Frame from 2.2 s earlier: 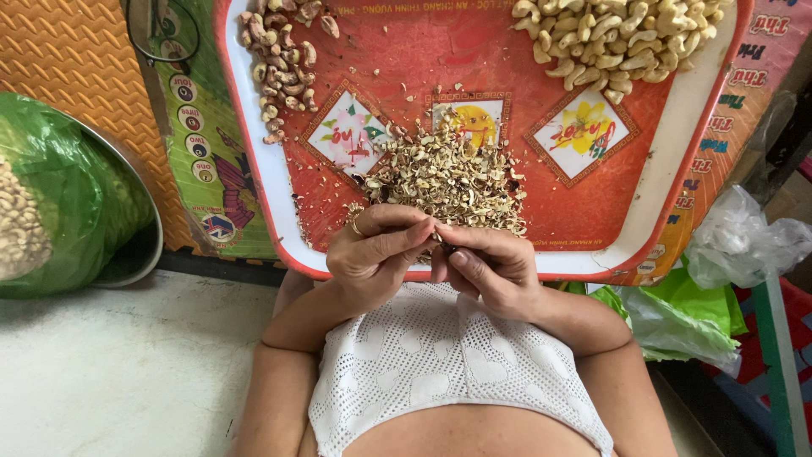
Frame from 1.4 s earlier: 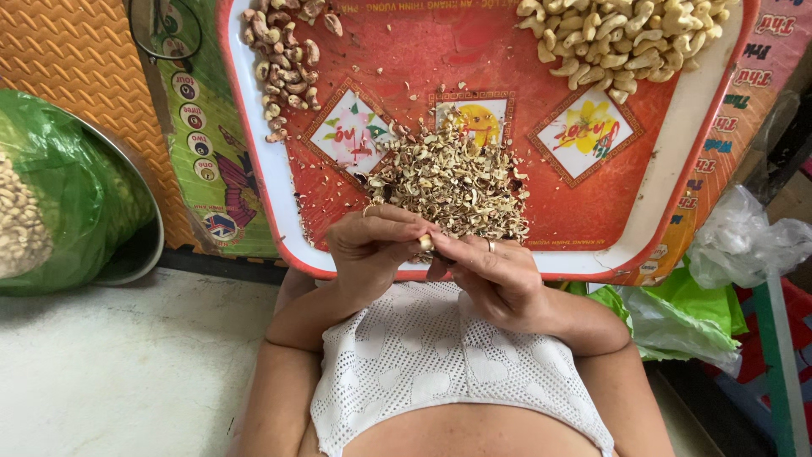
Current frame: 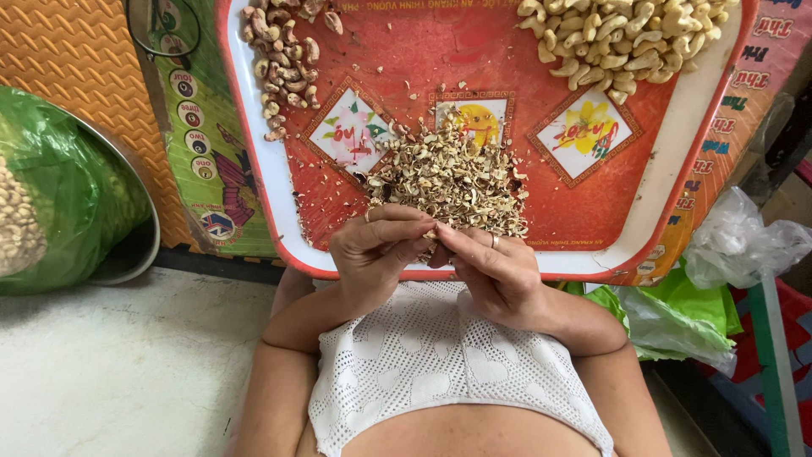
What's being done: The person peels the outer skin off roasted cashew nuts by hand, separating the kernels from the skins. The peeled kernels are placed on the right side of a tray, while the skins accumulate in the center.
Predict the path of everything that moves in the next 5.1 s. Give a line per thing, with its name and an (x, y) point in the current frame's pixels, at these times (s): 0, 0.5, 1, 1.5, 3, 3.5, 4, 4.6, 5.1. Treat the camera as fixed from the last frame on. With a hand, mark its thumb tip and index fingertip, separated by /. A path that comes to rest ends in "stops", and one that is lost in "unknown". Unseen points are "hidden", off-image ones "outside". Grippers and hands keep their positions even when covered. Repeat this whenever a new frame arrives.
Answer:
right hand: (452, 257)/(435, 230) (458, 256)/(439, 227) (459, 253)/(437, 226) (459, 260)/(436, 232) (466, 252)/(446, 227) (464, 256)/(445, 239) (468, 268)/(449, 241) (471, 260)/(449, 236) (457, 260)/(437, 228)

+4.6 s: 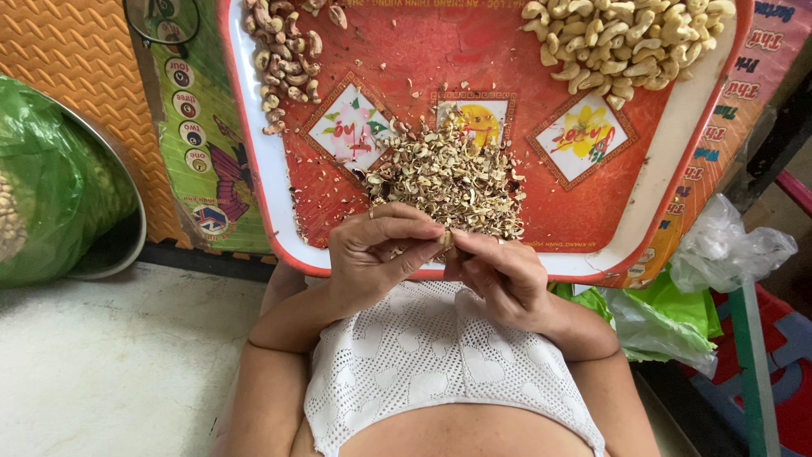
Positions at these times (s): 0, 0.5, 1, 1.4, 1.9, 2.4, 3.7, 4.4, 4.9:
small dark-handled peeling knife: hidden (451, 250) (444, 250) (447, 251) (452, 253) (488, 206) (473, 205) (440, 231) (424, 233)
cashew nut: hidden hidden hidden hidden hidden hidden (319, 93) (414, 217) (412, 215)
left hand: (434, 248)/(435, 229) (432, 248)/(423, 236) (434, 242)/(425, 239) (438, 243)/(425, 239) (432, 245)/(418, 225) (432, 163)/(447, 155) (322, 118)/(318, 98) (410, 229)/(408, 205) (412, 233)/(404, 209)
right hand: (471, 259)/(450, 234) (457, 259)/(438, 226) (454, 257)/(436, 228) (466, 248)/(451, 219) (460, 257)/(440, 233) (494, 217)/(485, 180) (484, 216)/(463, 173) (446, 244)/(426, 204) (439, 242)/(416, 210)

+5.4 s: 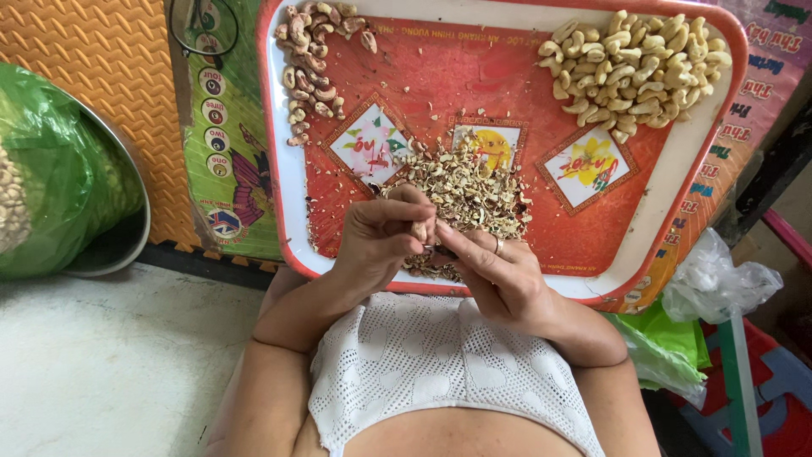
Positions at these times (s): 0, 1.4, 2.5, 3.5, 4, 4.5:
cashew nut: (422, 230) (443, 234) (436, 249) (431, 238) (428, 220) (425, 229)
left hand: (426, 248)/(429, 208) (427, 239)/(441, 238) (431, 263)/(424, 246) (430, 250)/(422, 244) (422, 228)/(417, 225) (423, 237)/(416, 224)
right hand: (459, 259)/(439, 230) (468, 257)/(447, 226) (459, 273)/(446, 237) (457, 254)/(440, 228) (466, 247)/(455, 212) (460, 258)/(445, 217)

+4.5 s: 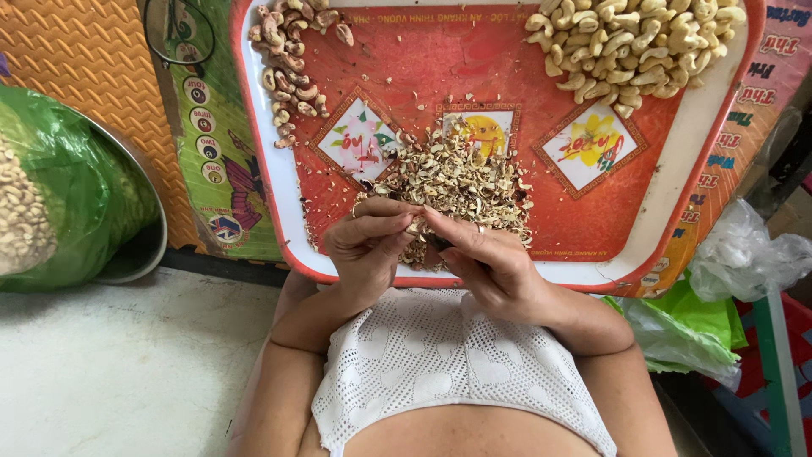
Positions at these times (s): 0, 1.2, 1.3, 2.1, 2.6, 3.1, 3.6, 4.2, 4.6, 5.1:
small dark-handled peeling knife: (436, 241) (467, 208) (462, 219) (506, 244) (513, 246) (504, 226) (450, 238) (458, 242) (450, 244) hidden
cashew nut: (415, 225) (418, 208) (422, 204) (454, 242) (452, 247) (453, 238) (431, 213) (435, 221) stops
left hand: (413, 233)/(406, 220) (416, 219)/(409, 203) (417, 215)/(411, 200) (448, 244)/(435, 225) (452, 254)/(450, 228) (444, 244)/(446, 232) (425, 222)/(426, 207) (428, 229)/(422, 217) (431, 228)/(427, 223) (430, 230)/(430, 227)
right hand: (450, 254)/(428, 213) (482, 220)/(463, 176) (481, 229)/(459, 184) (450, 249)/(449, 233) (450, 255)/(457, 242) (453, 237)/(459, 232) (464, 243)/(443, 215) (472, 248)/(447, 221) (468, 254)/(445, 225) (471, 255)/(444, 223)

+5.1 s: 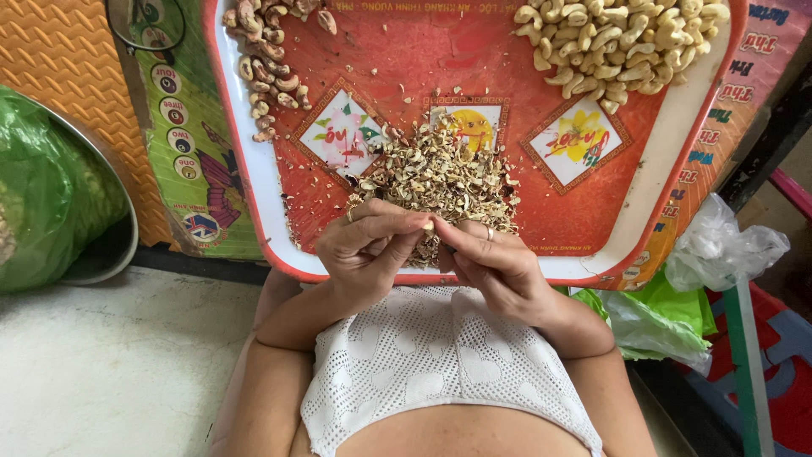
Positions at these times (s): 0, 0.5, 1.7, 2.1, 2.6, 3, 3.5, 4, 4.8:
small dark-handled peeling knife: hidden hidden (461, 230) (497, 235) (491, 236) (481, 231) (489, 202) (492, 216) hidden
cashew nut: (429, 225) (433, 215) (433, 211) (445, 231) (432, 226) (433, 222) (436, 220) (438, 222) (421, 223)
left hand: (421, 230)/(421, 226) (423, 222)/(434, 218) (424, 217)/(424, 212) (434, 233)/(439, 226) (425, 228)/(427, 213) (434, 229)/(429, 211) (416, 223)/(423, 205) (431, 232)/(430, 216) (413, 234)/(415, 216)
right hand: (462, 255)/(435, 222) (466, 246)/(441, 217) (473, 242)/(462, 192) (449, 237)/(449, 226) (462, 218)/(453, 214) (443, 225)/(439, 214) (448, 213)/(445, 211) (448, 227)/(445, 222) (455, 250)/(431, 215)

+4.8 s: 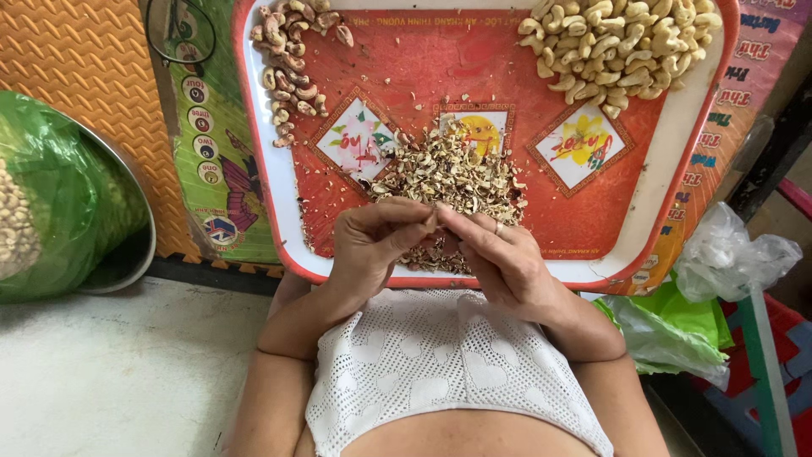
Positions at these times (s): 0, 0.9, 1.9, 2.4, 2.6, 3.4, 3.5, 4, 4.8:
small dark-handled peeling knife: hidden (450, 255) (458, 249) hidden hidden hidden hidden (636, 22) (609, 114)
cashew nut: (433, 220) (434, 244) (424, 236) (428, 243) (426, 250) (464, 234) hidden hidden hidden
left hand: (426, 230)/(427, 214) (431, 254)/(426, 239) (415, 226)/(418, 223) (424, 236)/(421, 230) (425, 244)/(420, 238) (453, 238)/(460, 234) (449, 224)/(461, 221) (311, 107)/(311, 98) (330, 71)/(302, 62)
right hand: (466, 244)/(443, 209) (463, 262)/(441, 229) (469, 252)/(454, 214) (460, 261)/(434, 241) (462, 264)/(433, 246) (451, 239)/(452, 227) (469, 222)/(462, 215) (620, 15)/outside (573, 102)/(583, 51)

